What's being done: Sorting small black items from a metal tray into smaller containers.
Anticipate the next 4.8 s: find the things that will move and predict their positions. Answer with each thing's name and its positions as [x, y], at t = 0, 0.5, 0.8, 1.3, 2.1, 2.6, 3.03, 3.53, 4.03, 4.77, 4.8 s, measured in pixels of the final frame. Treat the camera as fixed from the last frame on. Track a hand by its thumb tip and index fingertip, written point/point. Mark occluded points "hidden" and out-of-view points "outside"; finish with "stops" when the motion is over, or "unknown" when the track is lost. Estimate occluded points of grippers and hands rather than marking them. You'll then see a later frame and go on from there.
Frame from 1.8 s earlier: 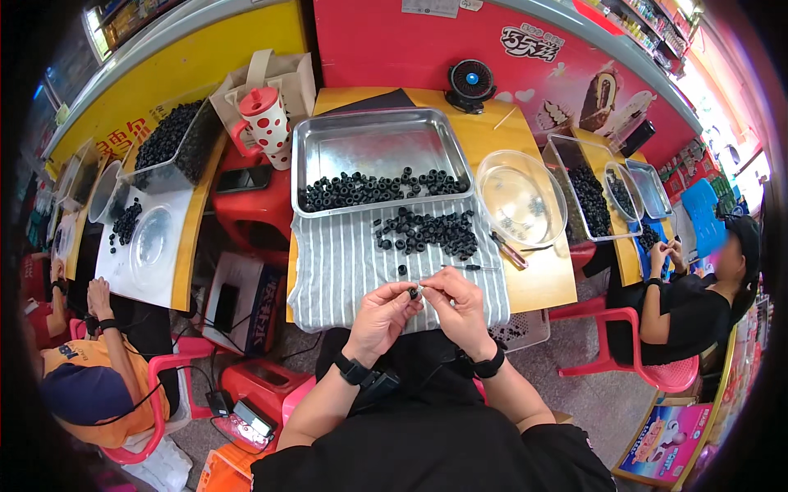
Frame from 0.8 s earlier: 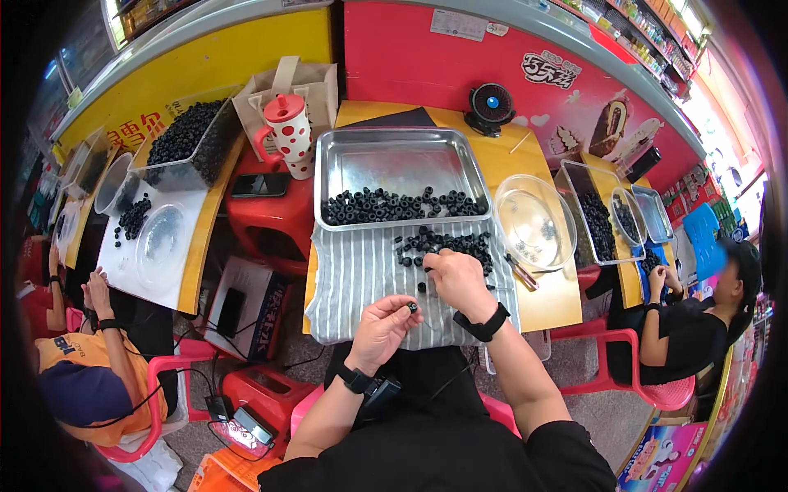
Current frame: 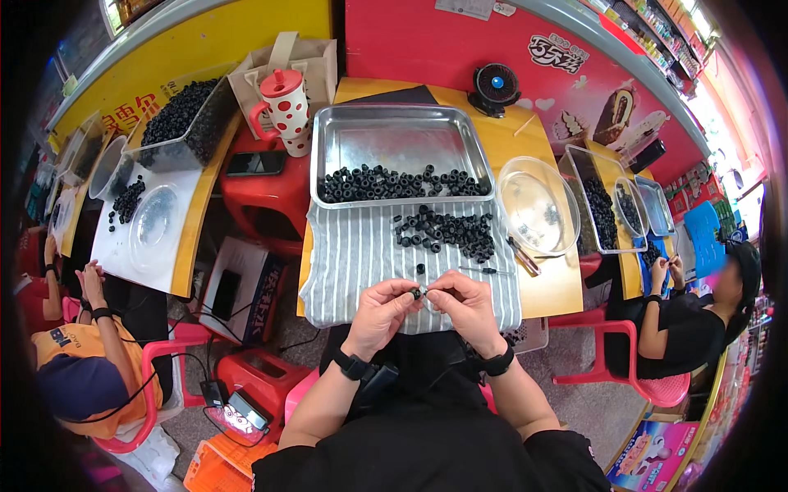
right hand: [430, 297]/[429, 293] [430, 299]/[430, 299] [430, 299]/[430, 299] [428, 297]/[429, 301] [415, 307]/[425, 303] [414, 307]/[423, 305] [418, 306]/[423, 305] [424, 302]/[428, 305] [427, 302]/[430, 306] [421, 296]/[427, 294] [421, 296]/[427, 293]

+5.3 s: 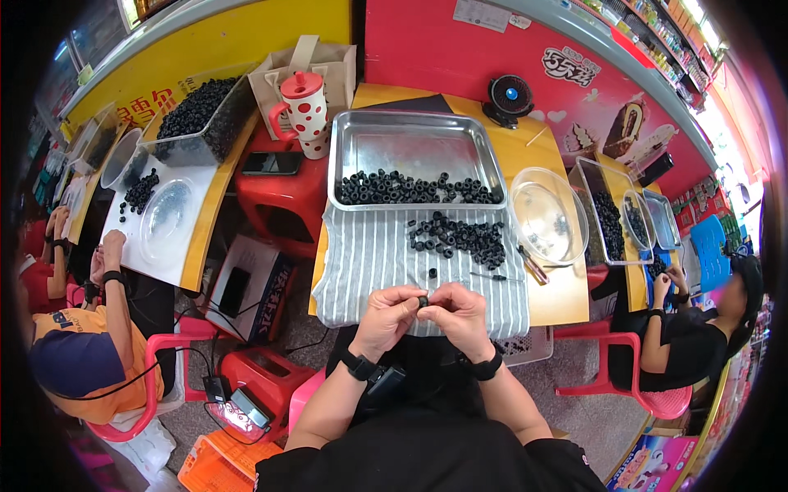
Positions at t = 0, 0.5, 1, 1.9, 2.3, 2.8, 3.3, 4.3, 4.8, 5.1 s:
left hand: [414, 302]/[421, 294] [411, 305]/[421, 299] [412, 307]/[431, 296] [404, 294]/[424, 296] [405, 298]/[422, 295] [411, 298]/[418, 304] [433, 308]/[431, 301] [461, 318]/[464, 309] [451, 319]/[455, 308] [461, 319]/[465, 308]
right hand: [423, 309]/[432, 303] [420, 312]/[428, 310] [422, 311]/[436, 312] [425, 311]/[422, 296] [426, 310]/[418, 298] [431, 311]/[431, 303] [435, 309]/[435, 303] [418, 316]/[413, 299] stops

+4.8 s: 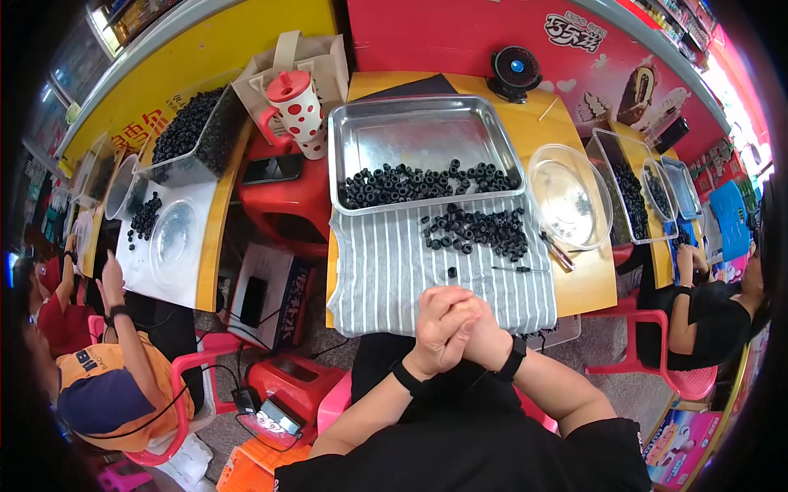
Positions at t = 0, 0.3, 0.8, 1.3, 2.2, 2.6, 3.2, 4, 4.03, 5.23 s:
left hand: [474, 321]/[478, 310] [485, 320]/[488, 308] [469, 327]/[475, 314] [475, 318]/[479, 309] [433, 289]/[434, 271] [470, 328]/[474, 308] [489, 341]/[489, 335] [479, 325]/[483, 316] [475, 321]/[480, 313] [447, 311]/[452, 306]
right hand: [437, 313]/[431, 297] [440, 313]/[433, 299] [441, 311]/[441, 301] [431, 309]/[421, 308] [469, 290]/[466, 292] [484, 317]/[473, 320] [504, 336]/[494, 331] [606, 318]/[602, 321] [612, 319]/[608, 322] [474, 294]/[476, 282]

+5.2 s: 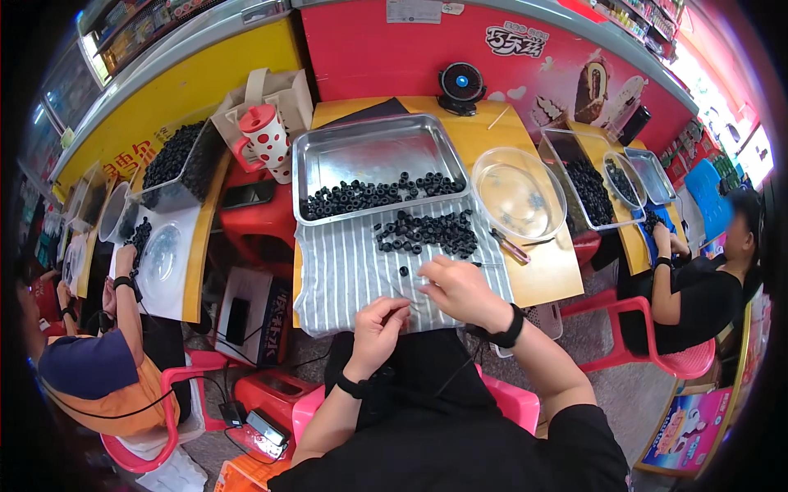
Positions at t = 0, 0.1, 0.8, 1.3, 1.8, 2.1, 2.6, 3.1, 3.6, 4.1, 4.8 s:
small black plastic ring: [404, 271] [407, 271] [380, 300] [385, 296] [395, 298] stops
left hand: [404, 309]/[410, 304] [403, 309]/[408, 303] [377, 301]/[382, 289] [383, 298]/[387, 287] [391, 302]/[395, 289] [390, 305]/[393, 294] stops
right hand: [427, 290]/[428, 279] [413, 279]/[414, 269] [406, 296]/[402, 254] [680, 141]/[700, 128] [673, 112]/[676, 98] [468, 282]/[464, 266] [444, 284]/[441, 278] [443, 277]/[441, 273] [441, 282]/[440, 282] [440, 281]/[440, 277] [446, 277]/[441, 275]

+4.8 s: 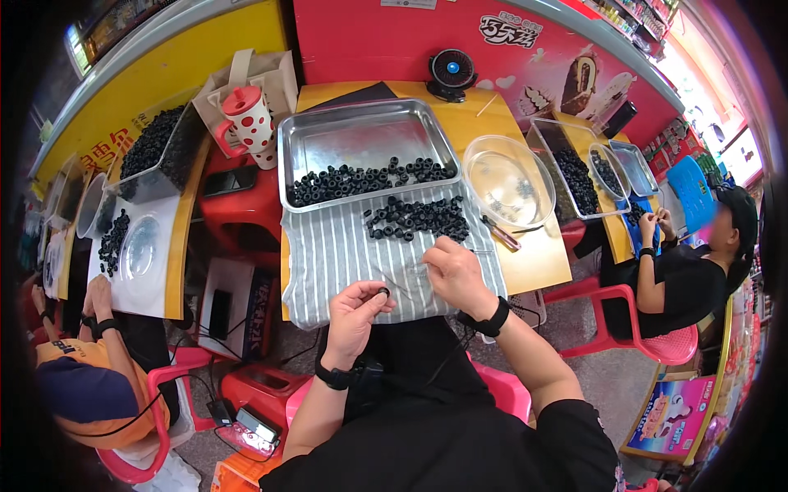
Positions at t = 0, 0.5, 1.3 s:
small black plastic ring: [383, 292] [392, 282] [405, 272]
left hand: [381, 297]/[384, 285] [388, 284]/[391, 270] [408, 277]/[411, 264]
right hand: [436, 265]/[431, 263] [428, 266]/[426, 263] [418, 269]/[417, 262]

